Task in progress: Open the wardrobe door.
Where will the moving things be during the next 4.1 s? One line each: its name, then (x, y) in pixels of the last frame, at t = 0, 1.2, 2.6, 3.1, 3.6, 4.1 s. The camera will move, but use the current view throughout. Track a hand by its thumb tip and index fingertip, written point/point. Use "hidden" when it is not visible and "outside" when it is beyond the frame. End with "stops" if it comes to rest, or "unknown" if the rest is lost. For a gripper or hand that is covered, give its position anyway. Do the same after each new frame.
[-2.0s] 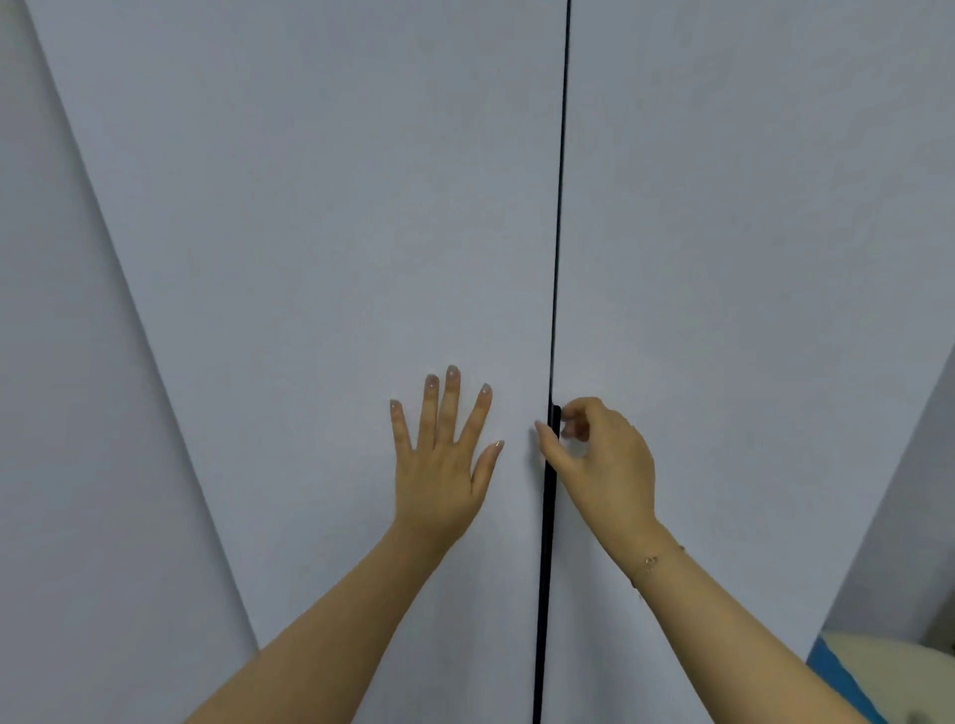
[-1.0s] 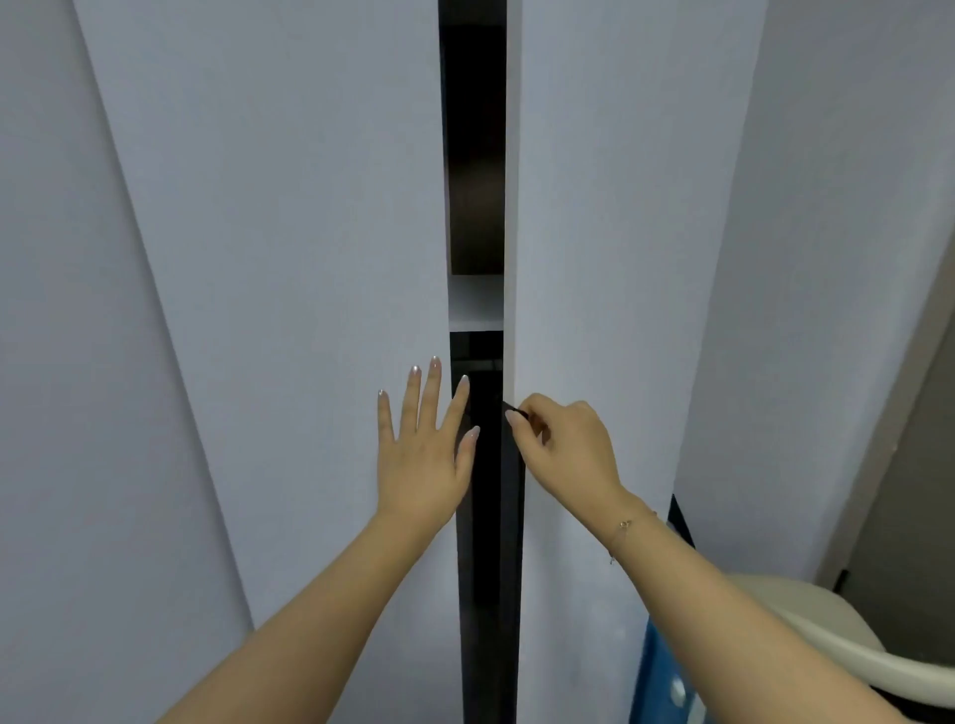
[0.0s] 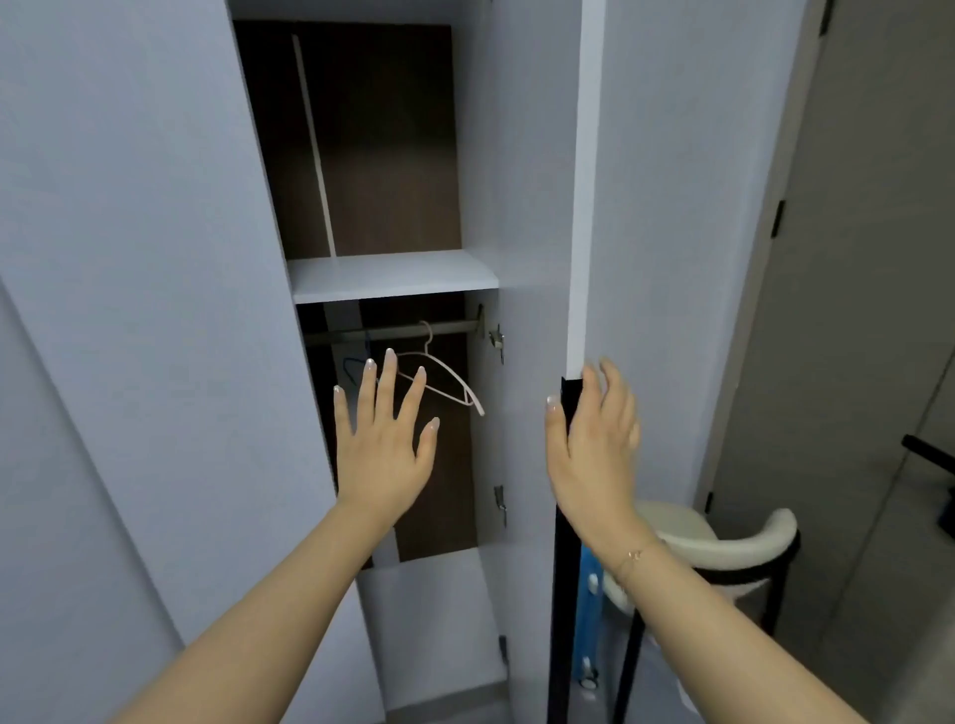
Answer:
right white wardrobe door with black handle: (545, 351) (383, 415) (383, 415) (383, 415) (383, 415) hidden
left white wardrobe door: (164, 328) (146, 236) outside outside outside outside
left hand: (430, 420)/(413, 370) (293, 279)/(264, 231) outside outside (82, 597)/outside unknown
right hand: (560, 401)/(586, 367) (345, 293)/(345, 256) (52, 401)/(50, 342) (147, 427)/(146, 366) (190, 527)/(180, 460) outside

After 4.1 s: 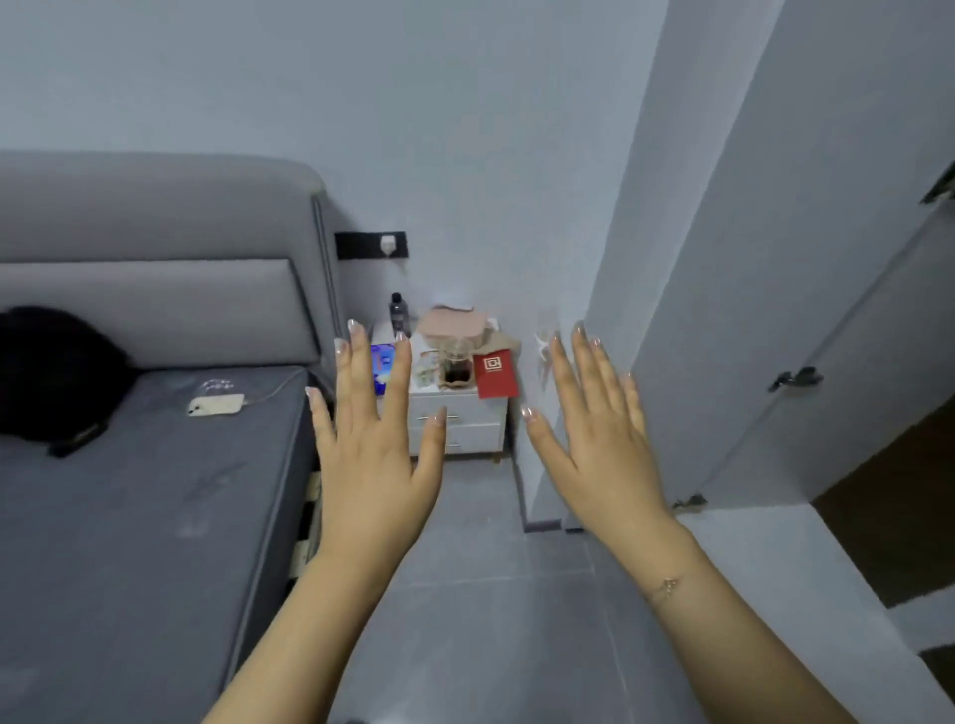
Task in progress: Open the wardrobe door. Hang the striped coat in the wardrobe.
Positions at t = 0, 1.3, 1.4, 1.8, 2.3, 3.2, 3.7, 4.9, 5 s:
beige striped hooded coat: hidden outside outside outside outside outside outside (83, 631) (139, 584)
left hand: (438, 410)/(401, 340) outside outside outside outside outside outside outside (68, 503)/(57, 526)
right hand: (530, 407)/(557, 334) outside outside outside outside (113, 697)/(115, 685) outside (237, 490)/(219, 496) (315, 479)/(302, 479)

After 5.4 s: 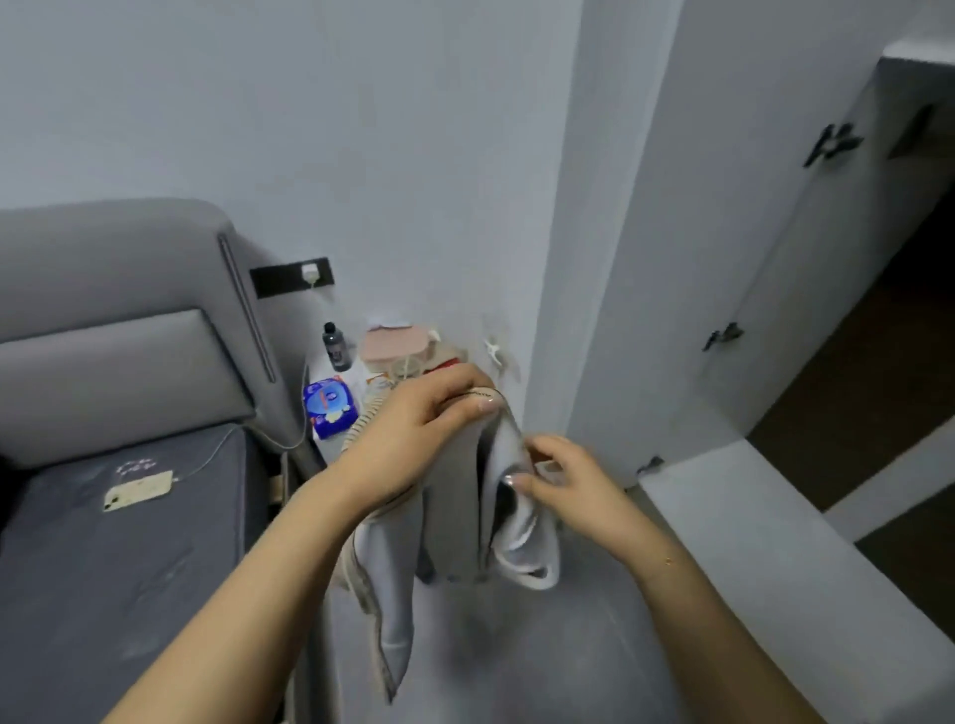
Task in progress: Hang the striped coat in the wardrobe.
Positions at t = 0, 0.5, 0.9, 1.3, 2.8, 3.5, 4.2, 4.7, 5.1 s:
beige striped hooded coat: (451, 500) (688, 421) (801, 375) (845, 378) (799, 349) (764, 348) (802, 332) (845, 324) (871, 284)
blue clothes hanger: hidden outside outside outside (903, 406) (811, 386) (841, 361) (875, 363) outside
left hand: (495, 397)/(497, 408) (582, 327)/(597, 319) (784, 261)/(759, 276) (943, 250)/(928, 266) (890, 255)/(889, 264) (917, 238)/(923, 239) (822, 281)/(799, 284) (894, 262)/(859, 262) outside
right hand: (509, 479)/(512, 467) (781, 319)/(776, 319) outside outside outside/(948, 384) (852, 364)/(836, 371) (880, 358)/(865, 370) (936, 329)/(911, 343) outside

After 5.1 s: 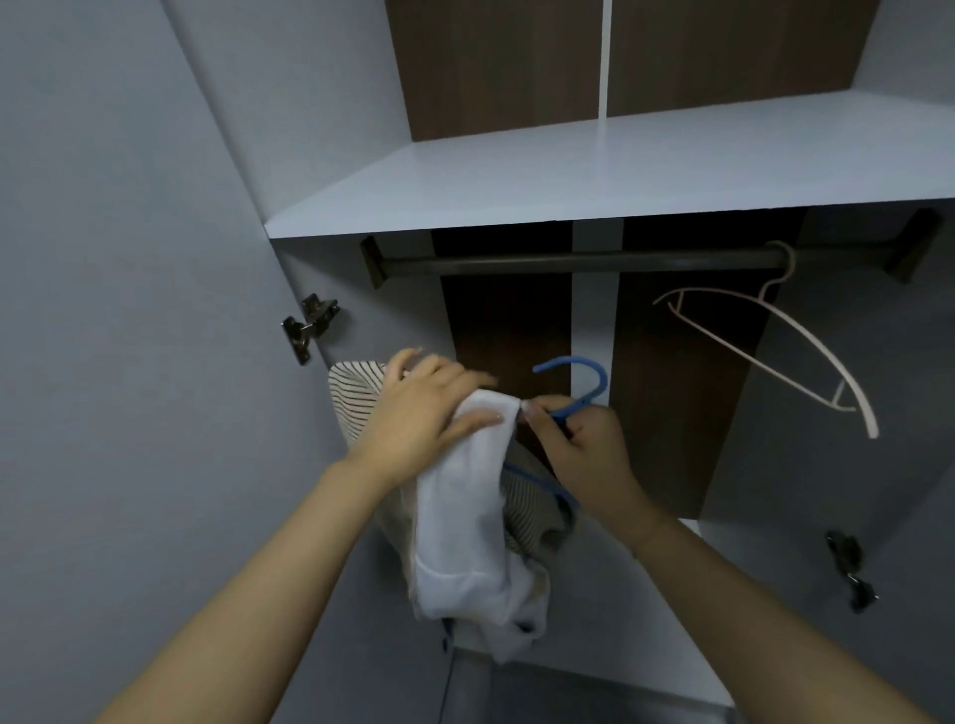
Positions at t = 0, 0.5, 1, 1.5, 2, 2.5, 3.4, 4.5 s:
beige striped hooded coat: (466, 515) (463, 515) (446, 566) (462, 560) (538, 529) (575, 513) (544, 400) (645, 190)
blue clothes hanger: (545, 440) (528, 364) (476, 352) (473, 413) (523, 437) (596, 380) (571, 209) (628, 106)
left hand: (493, 410)/(486, 382) (434, 352)/(428, 379) (374, 349)/(388, 363) (357, 390)/(365, 421) (463, 423)/(420, 446) (519, 334)/(478, 358) (486, 192)/(482, 219) (591, 90)/(586, 101)
right hand: (528, 403)/(517, 420) (584, 520)/(572, 513) (455, 548)/(443, 522) (569, 465)/(560, 452) (664, 385)/(710, 394) (723, 304)/(758, 317) (684, 222)/(677, 215) (679, 61)/(680, 58)

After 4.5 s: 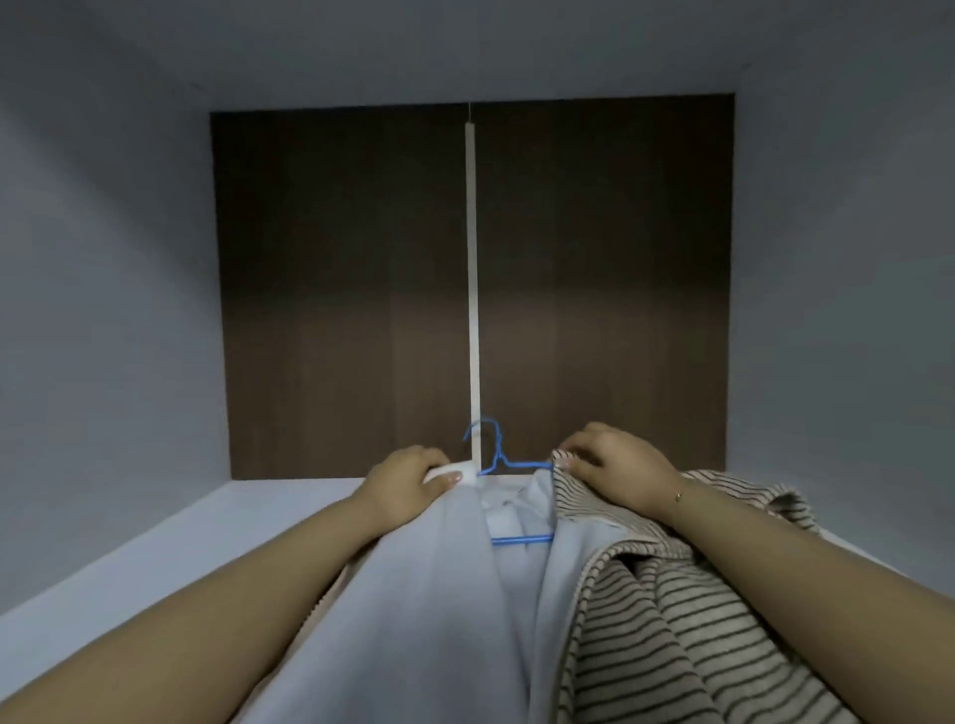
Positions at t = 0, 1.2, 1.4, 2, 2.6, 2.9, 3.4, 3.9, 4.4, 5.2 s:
beige striped hooded coat: (537, 605) outside outside hidden hidden hidden hidden hidden hidden hidden
blue clothes hanger: (504, 485) outside stops

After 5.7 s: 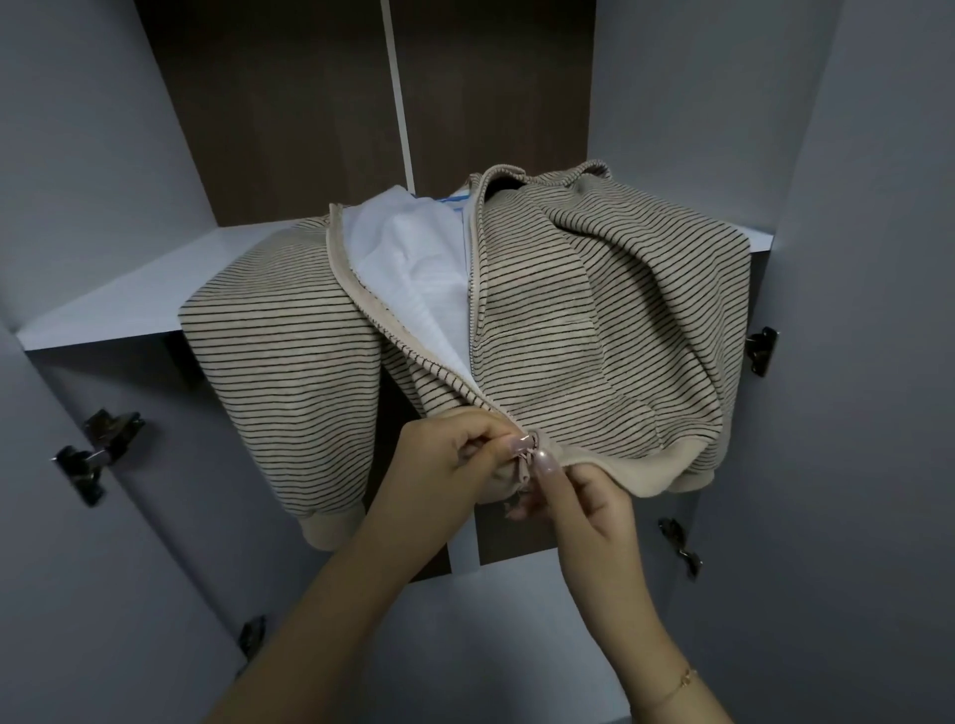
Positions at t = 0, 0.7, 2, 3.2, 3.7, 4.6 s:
beige striped hooded coat: (485, 328) (485, 330) (491, 355) (489, 335) (484, 339) (471, 341)
blue clothes hanger: (455, 200) (455, 200) (455, 200) (455, 200) (455, 200) (412, 142)
left hand: (512, 435)/(521, 437) (474, 371)/(473, 376) (405, 212)/(405, 225) (376, 200)/(383, 210) (381, 195)/(386, 203) (348, 189)/(337, 229)
right hand: (535, 452)/(517, 479) (517, 497)/(559, 565) (432, 360)/(491, 369) (414, 304)/(446, 300) (408, 246)/(432, 263) (617, 186)/(592, 139)

